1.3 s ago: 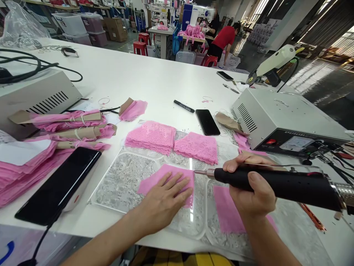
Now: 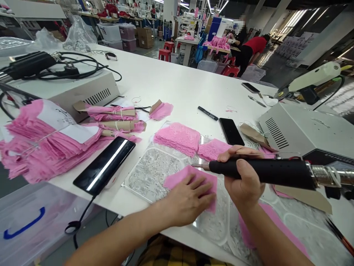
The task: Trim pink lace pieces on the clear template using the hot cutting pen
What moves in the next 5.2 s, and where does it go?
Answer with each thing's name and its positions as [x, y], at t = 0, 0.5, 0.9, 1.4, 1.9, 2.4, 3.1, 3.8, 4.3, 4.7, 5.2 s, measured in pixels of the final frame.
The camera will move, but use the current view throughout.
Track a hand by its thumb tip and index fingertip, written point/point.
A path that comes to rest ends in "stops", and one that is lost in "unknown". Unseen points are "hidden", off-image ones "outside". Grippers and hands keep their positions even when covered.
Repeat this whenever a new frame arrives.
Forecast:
black hot cutting pen: [265, 171] [254, 169] [255, 170] [249, 171] [240, 176] [245, 174] [285, 179] [280, 177] [278, 175] [298, 181] [314, 186]
right hand: [236, 160]/[238, 157] [228, 159]/[230, 156] [227, 161]/[230, 159] [221, 163]/[224, 162] [214, 168]/[216, 164] [219, 166]/[219, 163] [250, 165]/[252, 162] [245, 164]/[247, 162] [247, 163]/[248, 161] [264, 169]/[263, 166] [276, 171]/[274, 167]

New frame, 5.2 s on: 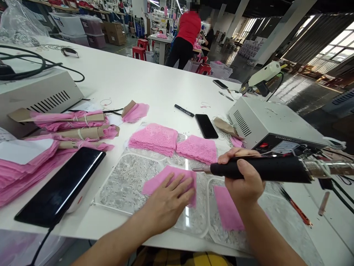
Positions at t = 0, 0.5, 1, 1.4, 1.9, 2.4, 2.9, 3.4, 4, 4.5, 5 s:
black hot cutting pen: [265, 169] [279, 180] [279, 183] [276, 182] [282, 189] [327, 198] [330, 198] [326, 196] [329, 193] outside outside
left hand: [184, 200]/[195, 191] [188, 209]/[198, 203] [190, 212]/[199, 205] [191, 212]/[200, 206] [191, 215]/[199, 209] [191, 215]/[201, 209] [227, 223]/[233, 214] [226, 218]/[231, 208] [230, 220]/[235, 208] [237, 222]/[239, 205] [233, 219]/[239, 205]
right hand: [238, 161]/[237, 158] [251, 173]/[247, 168] [251, 176]/[248, 170] [249, 174]/[246, 170] [256, 186]/[249, 179] [294, 189]/[282, 180] [293, 187]/[288, 180] [295, 185]/[290, 178] [299, 182]/[296, 176] [342, 199]/[338, 192] [341, 199]/[335, 192]

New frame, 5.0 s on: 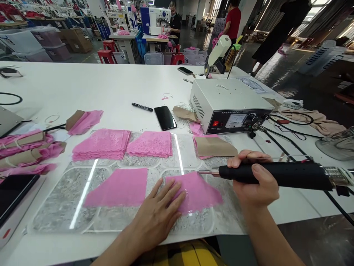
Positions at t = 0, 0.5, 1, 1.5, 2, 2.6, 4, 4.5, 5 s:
black hot cutting pen: [279, 175] [277, 174] [273, 174] [269, 177] [225, 176] [226, 176] [237, 197] [260, 189] [246, 184]
right hand: [253, 167]/[249, 161] [250, 165]/[248, 161] [247, 167]/[245, 162] [246, 170]/[245, 164] [202, 170]/[202, 164] [206, 170]/[204, 165] [216, 195]/[210, 186] [233, 180]/[233, 173] [219, 175]/[219, 172]

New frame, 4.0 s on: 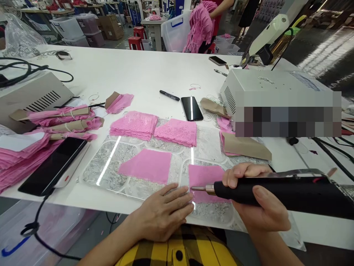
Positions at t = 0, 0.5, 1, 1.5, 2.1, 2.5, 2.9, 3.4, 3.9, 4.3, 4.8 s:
black hot cutting pen: [285, 193] [315, 192] [295, 184] [318, 189] outside outside outside outside outside outside outside
left hand: [185, 219]/[195, 207] [188, 201]/[195, 189] [191, 200]/[197, 185] [189, 197]/[196, 184] [187, 196]/[196, 184] stops
right hand: [255, 187]/[248, 177] [275, 177]/[277, 170] [257, 169]/[259, 166] [282, 173]/[284, 168] [308, 182]/[308, 176] [312, 186]/[312, 180] [313, 186]/[311, 180] [328, 194]/[326, 188] [333, 199]/[330, 195] outside outside

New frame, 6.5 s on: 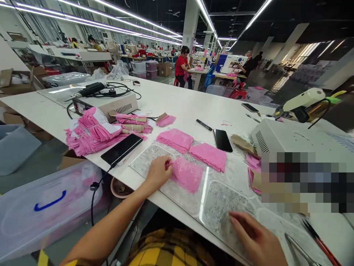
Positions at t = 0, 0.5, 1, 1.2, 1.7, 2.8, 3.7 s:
pink lace piece: [186, 174] [182, 173] [186, 165] [187, 129] [197, 149] hidden hidden
left hand: [169, 165]/[171, 166] [163, 173]/[169, 167] [170, 147]/[171, 151] [172, 123]/[174, 127] [183, 147]/[185, 145] [196, 145]/[197, 149] [176, 165]/[177, 169]
right hand: [225, 213]/[223, 212] [193, 190]/[190, 187] [199, 157]/[203, 164] [199, 128]/[199, 132] [203, 150]/[201, 148] [207, 153]/[207, 151] [248, 171]/[258, 168]

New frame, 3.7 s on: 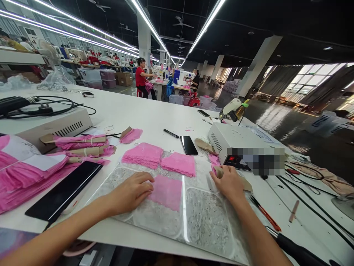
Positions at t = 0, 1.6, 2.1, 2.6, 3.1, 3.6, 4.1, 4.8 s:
brown cardboard piece: [235, 178] [162, 264] [88, 264] hidden hidden hidden hidden hidden
left hand: [149, 190]/[152, 193] outside [105, 251]/[104, 250] outside [161, 180]/[163, 182] [168, 165]/[168, 160] [167, 169]/[167, 163] [165, 168]/[165, 163]
right hand: [214, 171]/[219, 167] [187, 223]/[177, 217] unknown

